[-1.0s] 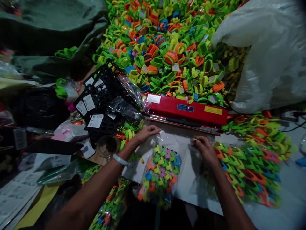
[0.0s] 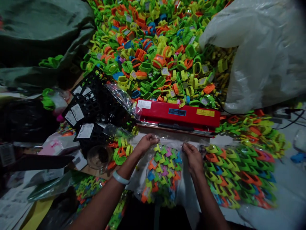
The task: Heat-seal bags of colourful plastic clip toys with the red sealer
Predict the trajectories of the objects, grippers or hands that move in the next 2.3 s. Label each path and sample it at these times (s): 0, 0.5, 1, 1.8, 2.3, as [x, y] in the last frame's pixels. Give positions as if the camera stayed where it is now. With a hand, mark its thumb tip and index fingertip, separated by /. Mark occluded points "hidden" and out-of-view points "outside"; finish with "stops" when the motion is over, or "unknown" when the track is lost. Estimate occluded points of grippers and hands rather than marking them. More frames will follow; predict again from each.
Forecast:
clear bag of multicoloured clip toys with pink pieces: [162, 172] [165, 162] [167, 159] [170, 156] [170, 156]
left hand: [161, 140]/[157, 139] [155, 128]/[153, 130] [154, 127]/[151, 130] [156, 127]/[156, 130] [149, 128]/[150, 127]
right hand: [184, 144]/[185, 143] [191, 137]/[193, 138] [194, 135]/[193, 137] [197, 132]/[197, 136] [184, 127]/[186, 130]

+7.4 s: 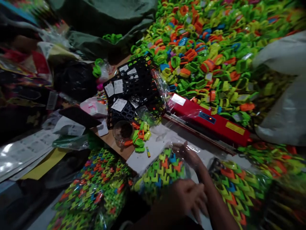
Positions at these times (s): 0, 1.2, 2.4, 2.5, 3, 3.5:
clear bag of mostly green and yellow clip toys: [160, 174] [169, 172] [182, 160] [183, 159] [184, 152] [188, 150]
left hand: [199, 178]/[201, 190] [179, 139]/[191, 137] [185, 125]/[180, 127] [184, 123]/[179, 124] [181, 121]/[178, 122] [184, 122]/[181, 124]
right hand: [186, 140]/[173, 145] [203, 156]/[201, 152] [210, 142]/[208, 144] [212, 140]/[210, 143] [216, 141]/[213, 144] [214, 140]/[213, 143]

